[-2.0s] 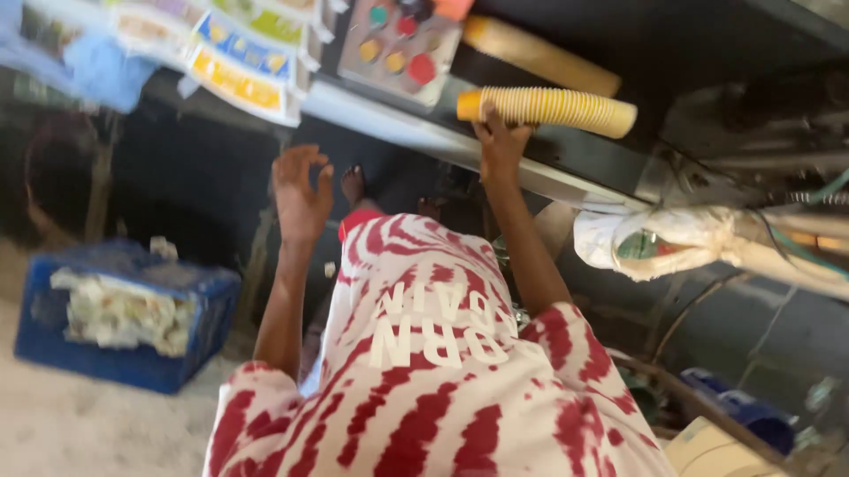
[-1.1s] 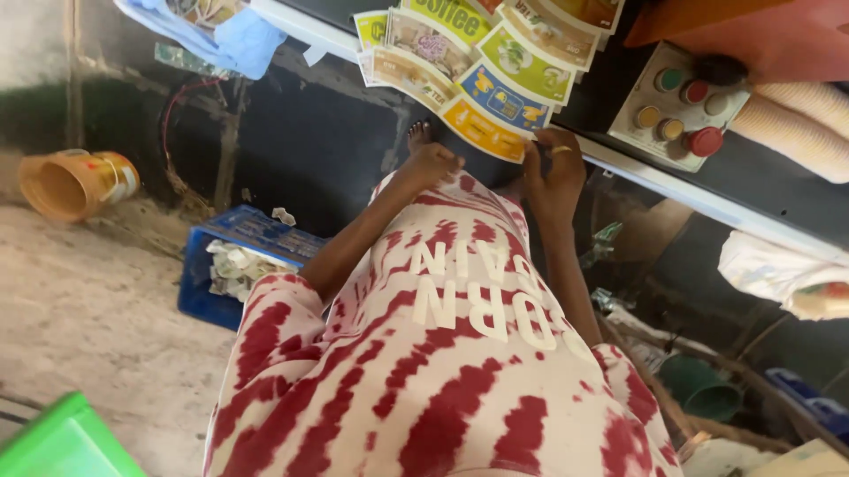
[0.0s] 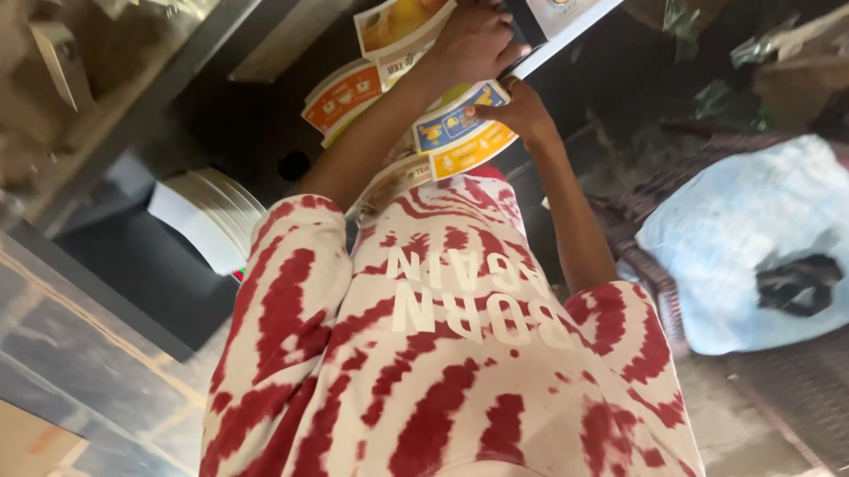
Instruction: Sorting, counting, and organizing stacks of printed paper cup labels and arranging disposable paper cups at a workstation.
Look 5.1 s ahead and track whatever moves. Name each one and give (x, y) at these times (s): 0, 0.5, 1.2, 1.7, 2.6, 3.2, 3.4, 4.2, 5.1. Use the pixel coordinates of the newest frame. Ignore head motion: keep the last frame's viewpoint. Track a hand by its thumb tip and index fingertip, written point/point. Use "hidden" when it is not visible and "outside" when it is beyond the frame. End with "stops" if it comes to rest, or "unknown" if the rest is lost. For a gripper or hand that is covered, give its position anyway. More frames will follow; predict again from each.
bundle of blue and yellow cup labels: (464, 130) (460, 142) (475, 135) (481, 106) (504, 80) (545, 55) (554, 63) (610, 38) (594, 36)
bundle of green and orange tea cup labels: (414, 53) (408, 66) (427, 39) (452, 5) outside outside outside outside outside
left hand: (522, 50)/(499, 45) (499, 54)/(493, 47) (528, 38)/(517, 36) (425, 92)/(404, 66) (469, 79)/(472, 80) (504, 54)/(508, 53) (523, 51)/(528, 47) (609, 32)/(573, 29) (578, 36)/(544, 28)
right hand: (471, 110)/(485, 88) (463, 124)/(485, 106) (520, 119)/(528, 124) (530, 103)/(525, 106) (548, 78)/(550, 84) (629, 15)/(591, 23) (611, 27)/(592, 38) outside (526, 7)/outside

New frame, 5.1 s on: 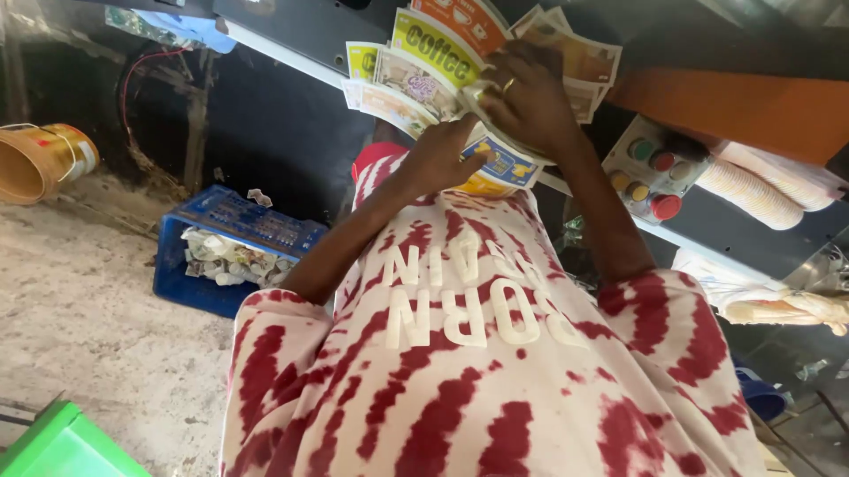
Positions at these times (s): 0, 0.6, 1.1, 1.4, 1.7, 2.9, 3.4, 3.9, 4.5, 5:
bundle of blue and yellow cup labels: (499, 166) (485, 159) (520, 179) (514, 159) (566, 87) (554, 139) (561, 106) (555, 93) (564, 113) (556, 107)
bundle of green and orange tea cup labels: (557, 82) (555, 90) (533, 72) (610, 80) stops
left hand: (492, 158)/(480, 126) (507, 198)/(502, 159) (507, 185)/(519, 128) (514, 171)/(536, 100) (541, 131)/(535, 81) (547, 171)/(539, 110) (524, 122)/(599, 73) (527, 113)/(540, 22) (530, 126)/(583, 66) (509, 124)/(548, 60)
right hand: (484, 102)/(483, 78) (470, 107)/(476, 83) (514, 121)/(499, 74) (517, 200)/(523, 154) (526, 156)/(547, 127) (548, 177)/(525, 173) (551, 141)/(605, 94) (562, 139)/(618, 96) (553, 153)/(634, 105) (575, 154)/(635, 112)

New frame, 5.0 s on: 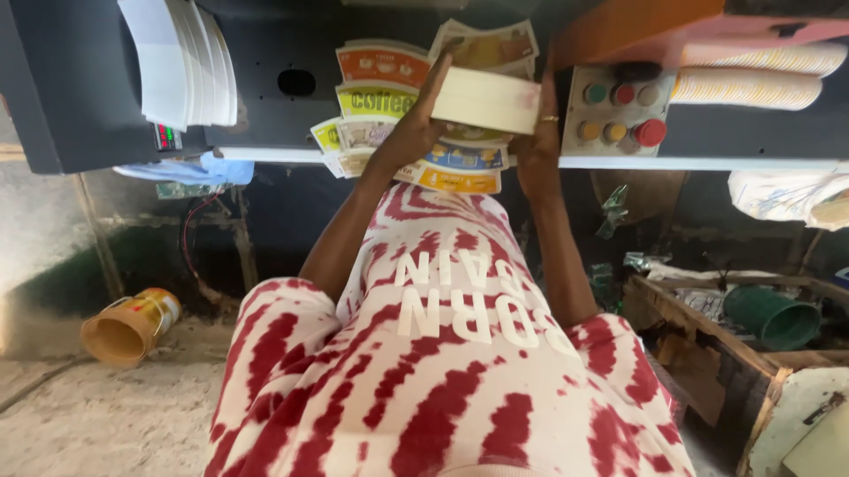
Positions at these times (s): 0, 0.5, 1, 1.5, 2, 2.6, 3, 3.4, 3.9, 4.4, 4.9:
bundle of blue and yellow cup labels: (486, 99) (483, 92) (485, 94) (487, 100) (392, 37) (181, 79) (170, 68) (196, 76) (198, 81) hidden hidden
bundle of green and orange tea cup labels: (494, 50) (494, 50) (494, 50) (494, 50) (494, 50) (494, 50) (494, 50) (494, 50) (427, 88) (448, 90) (452, 100)
left hand: (451, 129)/(454, 63) (444, 120)/(452, 61) (450, 123)/(455, 59) (448, 126)/(466, 62) (363, 108)/(368, 92) (217, 189)/(180, 182) (137, 105)/(172, 103) (151, 115)/(177, 101) (360, 153)/(357, 146) (460, 136)/(455, 130) (444, 127)/(424, 116)
right hand: (507, 127)/(542, 71) (499, 126)/(521, 79) (494, 129)/(506, 89) (497, 139)/(523, 88) (467, 74)/(430, 71) (143, 68)/(182, 47) (104, 43)/(124, 52) (209, 73)/(218, 62) (474, 89)/(472, 68) (459, 64)/(471, 27) (466, 95)/(473, 43)

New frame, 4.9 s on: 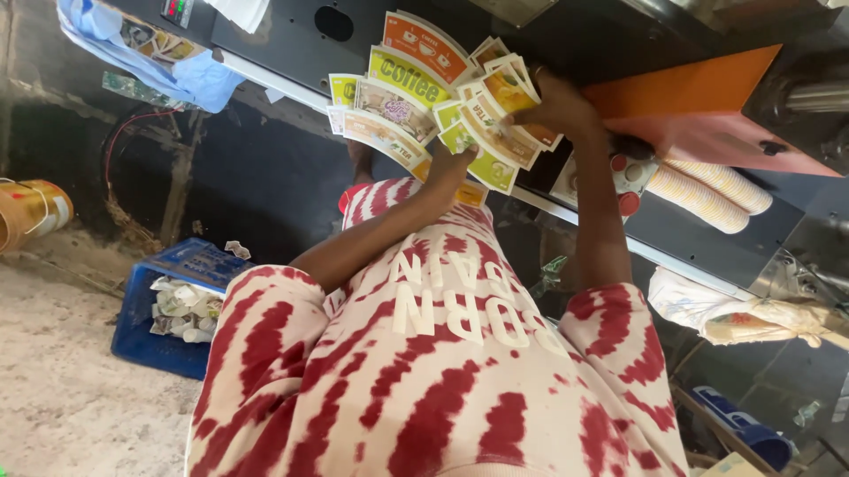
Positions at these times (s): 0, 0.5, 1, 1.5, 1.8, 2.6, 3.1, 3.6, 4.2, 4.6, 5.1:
bundle of green and orange tea cup labels: (499, 126) (505, 141) (510, 161) (507, 172) (496, 176) (505, 164) (496, 143) (483, 160) (481, 188) (468, 196) (455, 210)
single white-backed cup label: hidden hidden hidden (488, 176) (491, 175) (592, 98) stops
left hand: (476, 146)/(459, 127) (478, 155)/(490, 109) (494, 147)/(490, 144) (472, 144)/(486, 130) (465, 147)/(471, 144) (447, 128)/(443, 89) (405, 88)/(409, 79) (477, 121)/(482, 99) (491, 160)/(500, 141) (485, 166)/(487, 150) (469, 162)/(474, 154)
right hand: (508, 126)/(529, 82) (508, 158)/(526, 132) (559, 160)/(579, 140) (539, 166)/(548, 130) (512, 181)/(523, 148) (531, 173)/(567, 167) (525, 138)/(551, 118) (508, 157)/(540, 128) (523, 173)/(528, 161) (513, 183)/(526, 186) (489, 248)/(506, 232)

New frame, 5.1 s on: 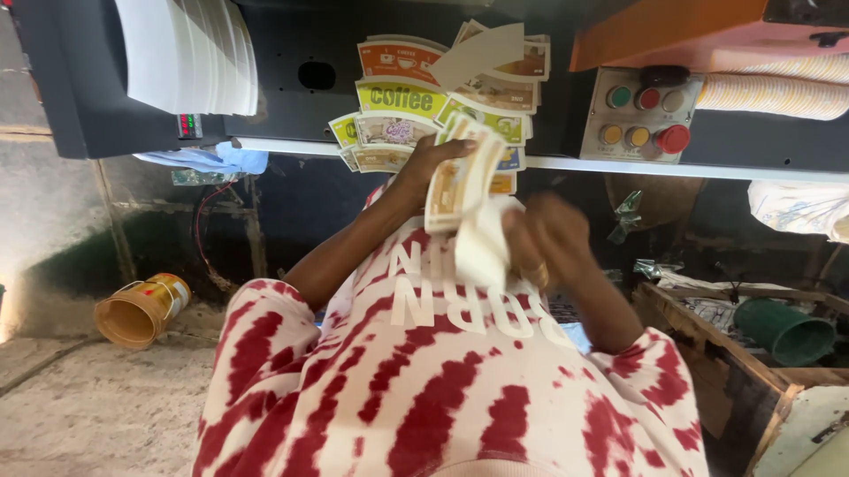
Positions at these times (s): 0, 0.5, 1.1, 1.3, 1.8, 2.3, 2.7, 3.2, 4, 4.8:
bundle of green and orange tea cup labels: (472, 196) (474, 173) (497, 96) (495, 103) (496, 90) (500, 89) (492, 102) (494, 101) (499, 117) (500, 115)
left hand: (467, 146)/(473, 137) (467, 131)/(476, 107) (485, 164)/(470, 71) (471, 132)/(497, 65) (459, 115)/(481, 47) (470, 126)/(459, 49) (468, 129)/(460, 65) (464, 130)/(486, 60) (455, 142)/(464, 76) (476, 146)/(476, 76)
right hand: (499, 225)/(507, 205) (468, 157)/(528, 97) (526, 158)/(602, 78) (484, 145)/(535, 56) (503, 121)/(528, 59) (509, 128)/(561, 62) (487, 142)/(542, 52) (501, 138)/(524, 69) (499, 159)/(555, 94) (520, 150)/(551, 93)

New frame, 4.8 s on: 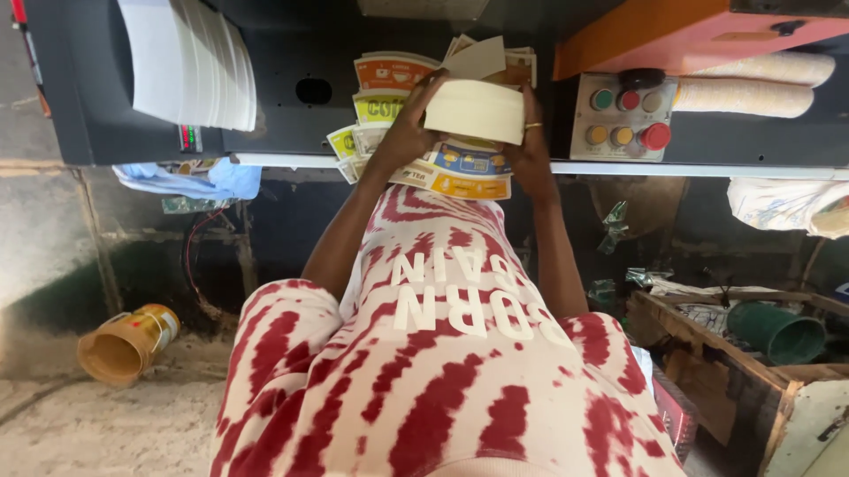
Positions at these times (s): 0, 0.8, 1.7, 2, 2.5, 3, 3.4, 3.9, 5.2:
bundle of green and orange tea cup labels: (475, 111) (337, 74) (287, 46) (280, 48) (282, 53) (258, 87) (268, 88) (261, 78) (261, 78)
single white-backed cup label: (475, 58) (475, 58) (475, 58) (475, 58) (475, 58) (475, 58) (475, 58) (454, 75) (245, 46)
left hand: (454, 142)/(451, 75) (330, 126)/(324, 102) (317, 101)/(272, 90) (324, 88)/(277, 105) (320, 86)/(290, 77) (288, 101)/(267, 109) (272, 98)/(269, 95) (417, 106)/(421, 102) (297, 148)/(304, 147)
right hand: (496, 144)/(522, 89) (376, 42)/(363, 27) (300, 26)/outside (293, 52)/outside (314, 53)/(276, 5) (301, 89)/(285, 70) (345, 88)/(330, 75) (470, 83)/(456, 55) (300, 79)/(262, 60)

